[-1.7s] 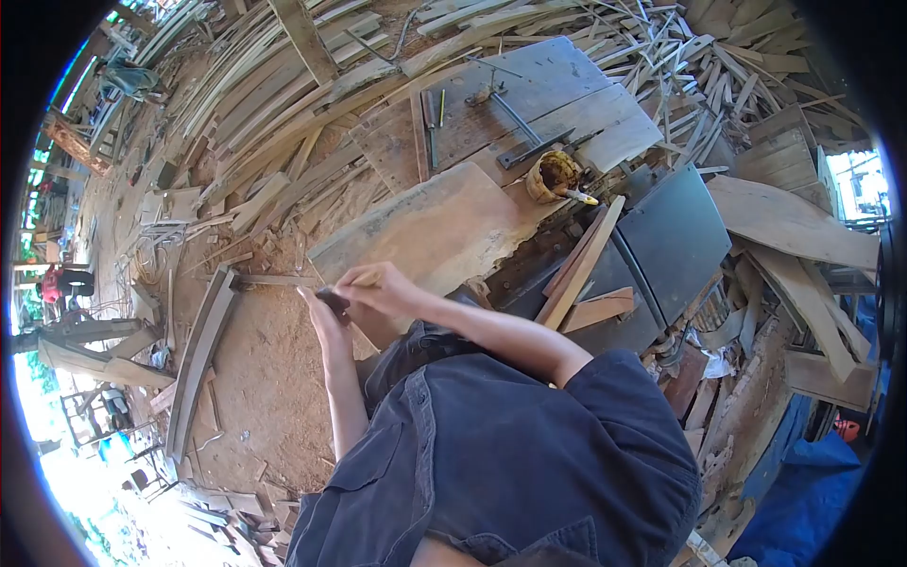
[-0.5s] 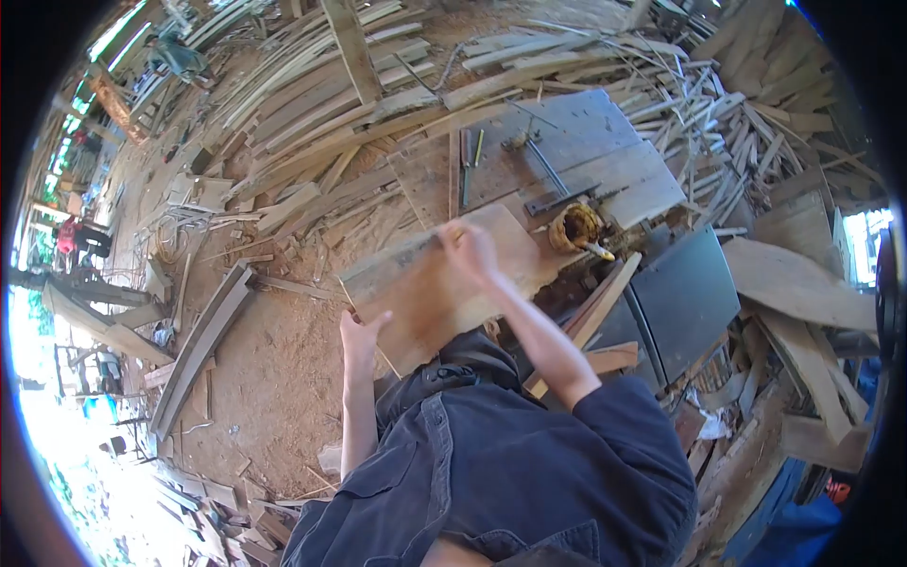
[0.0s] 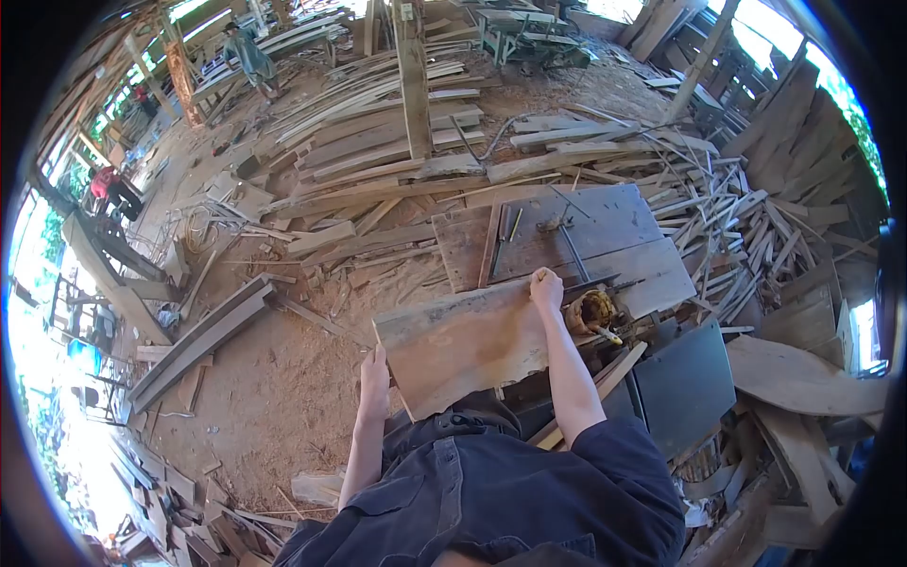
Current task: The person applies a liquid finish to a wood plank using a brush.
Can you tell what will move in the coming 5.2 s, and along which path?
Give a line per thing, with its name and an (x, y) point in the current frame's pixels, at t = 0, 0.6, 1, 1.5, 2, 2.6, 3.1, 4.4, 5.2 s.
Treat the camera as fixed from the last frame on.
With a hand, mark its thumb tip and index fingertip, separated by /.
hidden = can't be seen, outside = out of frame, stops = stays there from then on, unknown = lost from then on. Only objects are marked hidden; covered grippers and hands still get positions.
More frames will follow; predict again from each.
wide rough-edged wood plank: (465, 344) (463, 343) (459, 342) (461, 343) (465, 341) (463, 342) (472, 340) (514, 338) (473, 308)
wooden-handled paintbrush: (541, 279) (470, 300) (519, 300) (495, 319) (431, 355) (529, 335) (566, 364) (611, 381) (604, 462)
left hand: (378, 345)/(391, 349) (381, 346)/(392, 349) (383, 343)/(391, 346) (401, 356)/(386, 346) (379, 340)/(393, 346) (388, 342)/(395, 345) (387, 349)/(387, 334) (422, 347)/(407, 329) (393, 306)/(384, 311)
right hand: (531, 270)/(533, 275) (466, 287)/(466, 292) (520, 285)/(523, 299) (499, 308)/(506, 317) (433, 339)/(427, 334) (526, 330)/(527, 321) (548, 357)/(551, 349) (579, 368)/(577, 372) (621, 458)/(630, 463)

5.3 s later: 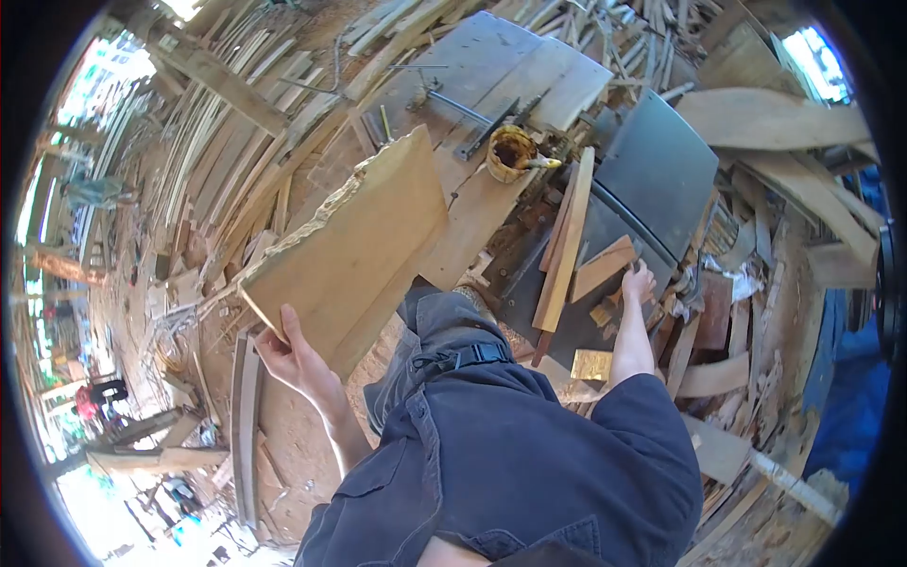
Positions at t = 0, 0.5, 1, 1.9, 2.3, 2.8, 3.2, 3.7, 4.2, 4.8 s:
wide rough-edged wood plank: (354, 249) (363, 259) (379, 261) (371, 270) (376, 277) (370, 279) (369, 285) (378, 273) (376, 266) (371, 268)
small dark sanding block: hidden hidden (532, 210) (387, 253) (400, 203) (348, 305) (403, 182) (371, 209) (324, 313) (358, 252)
left hand: (283, 312)/(284, 320) (303, 302)/(304, 307) (320, 314)/(316, 313) (327, 320)/(335, 317) (334, 325)/(341, 321) (325, 332)/(338, 327) (335, 327)/(343, 325) (365, 323)/(358, 321) (383, 324)/(351, 311) (324, 325)/(351, 314)
right hand: (631, 265)/(641, 261) (640, 253)/(644, 258) (549, 212)/(552, 190) (389, 265)/(383, 235) (400, 212)/(398, 192) (355, 314)/(337, 284) (393, 187)/(400, 170) (369, 219)/(361, 197) (337, 326)/(308, 303) (342, 294)/(330, 263)

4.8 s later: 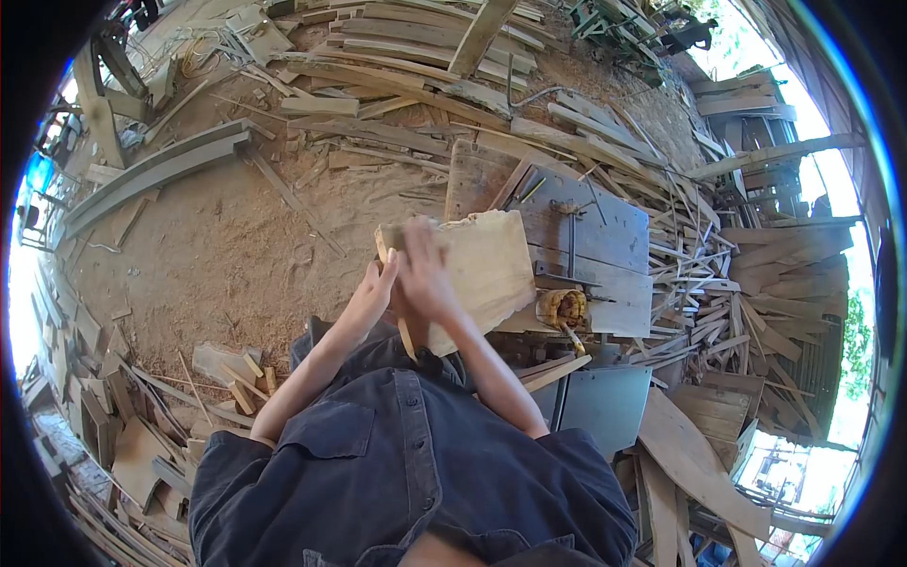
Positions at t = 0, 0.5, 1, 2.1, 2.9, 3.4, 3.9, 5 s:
wide rough-edged wood plank: (462, 274) (457, 279) (458, 280) (463, 277) (465, 273) (494, 285) (514, 275) (544, 262)
small dark sanding block: (448, 241) (478, 238) (475, 232) (461, 228) (473, 247) (510, 286) (485, 287) (528, 297)
left hand: (390, 256)/(396, 267) (389, 252)/(400, 271) (387, 257)/(405, 264) (385, 257)/(400, 262) (416, 288)/(406, 260) (461, 291)/(445, 258) (457, 247)/(441, 232) (522, 214)/(502, 203)
right hand: (413, 251)/(432, 223) (480, 232)/(495, 226) (464, 241)/(477, 222) (454, 238)/(466, 220) (468, 252)/(482, 236) (507, 290)/(518, 277) (477, 310)/(490, 276) (525, 299)/(534, 290)

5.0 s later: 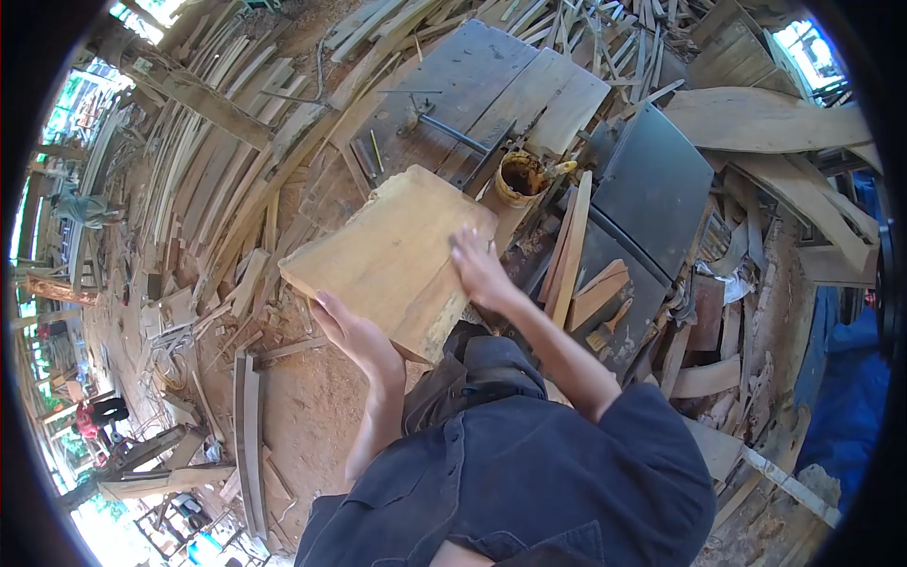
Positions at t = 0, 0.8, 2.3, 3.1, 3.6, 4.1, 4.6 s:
wide rough-edged wood plank: (394, 261) (410, 251) (396, 234) (397, 229) (397, 231) (397, 234) (398, 239)
small dark sanding block: (458, 244) (459, 263) (439, 248) (437, 250) (447, 288) (435, 282) (421, 261)
left hand: (317, 296)/(317, 283) (323, 290)/(322, 279) (314, 267)/(317, 255) (318, 260)/(314, 257) unknown
right hand: (454, 253)/(456, 230) (463, 273)/(461, 247) (437, 262)/(443, 236) (440, 269)/(439, 238) (448, 307)/(451, 267) (436, 305)/(438, 264) (420, 283)/(424, 245)

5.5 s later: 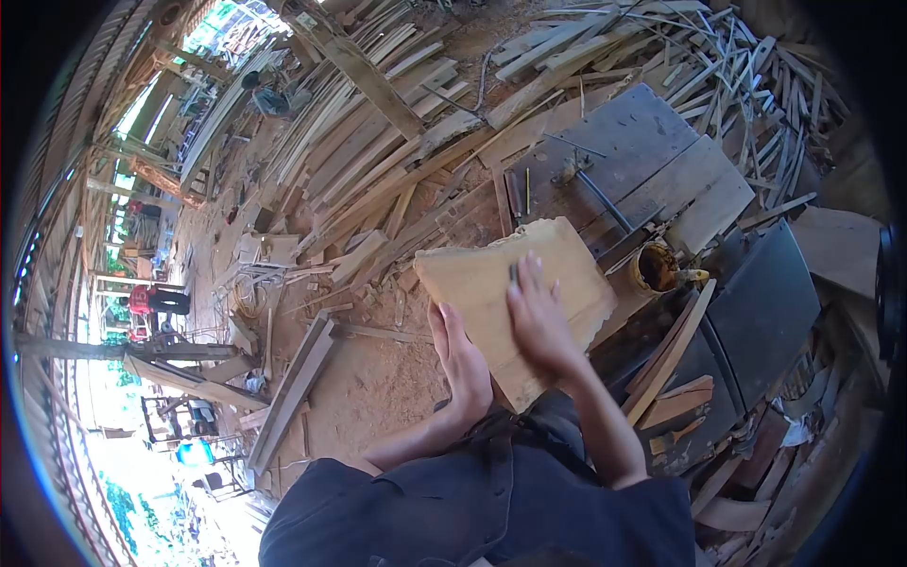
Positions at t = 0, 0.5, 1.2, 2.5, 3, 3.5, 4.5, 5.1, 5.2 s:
small dark sanding block: (517, 274) (485, 307) (463, 253) hidden (426, 225) hidden hidden hidden hidden
left hand: (440, 307)/(448, 292) (434, 313)/(452, 292) (422, 331)/(439, 302) (431, 298)/(429, 273) (430, 293)/(427, 270) (432, 295)/(431, 272) (447, 290)/(440, 264) (445, 280)/(436, 248) (445, 283)/(440, 251)
right hand: (512, 292)/(524, 263) (487, 334)/(491, 288) (454, 260)/(458, 227) (456, 229)/(450, 202) (429, 240)/(424, 203) (446, 285)/(437, 242) (462, 283)/(449, 241) (425, 234)/(417, 195) (438, 252)/(427, 211)

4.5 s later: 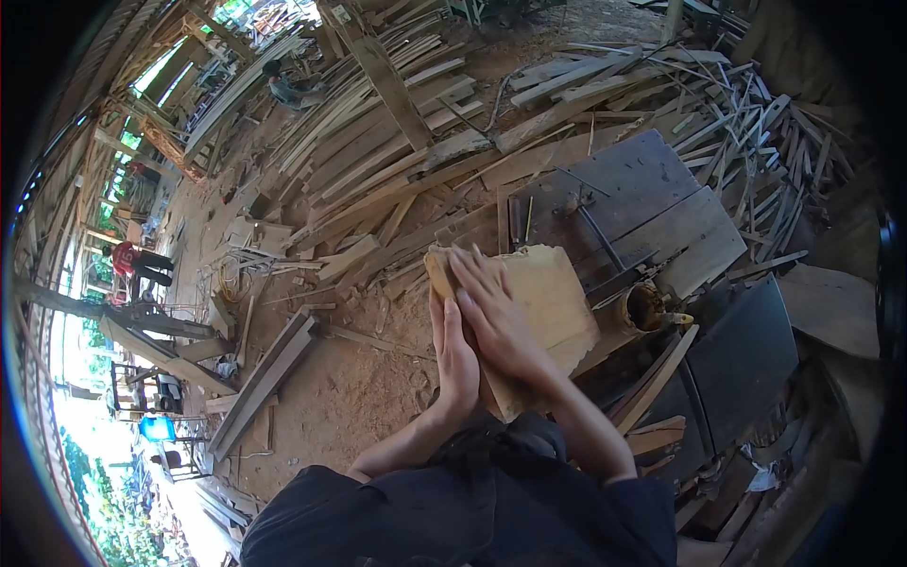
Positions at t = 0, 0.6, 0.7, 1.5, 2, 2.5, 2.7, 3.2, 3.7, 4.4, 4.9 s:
small dark sanding block: hidden hidden hidden hidden (530, 301) (471, 318) (511, 290) (475, 293) (494, 270) (495, 355) (485, 345)
left hand: (449, 304)/(443, 278) (449, 294)/(443, 261) (449, 296)/(446, 265) (441, 304)/(438, 275) (465, 320)/(432, 288) (456, 316)/(435, 291) (459, 321)/(435, 293) (469, 322)/(446, 289) (458, 322)/(434, 295) (451, 324)/(429, 300) (453, 316)/(432, 290)
right hand: (465, 299)/(457, 257) (436, 246)/(432, 208) (446, 266)/(440, 225) unknown

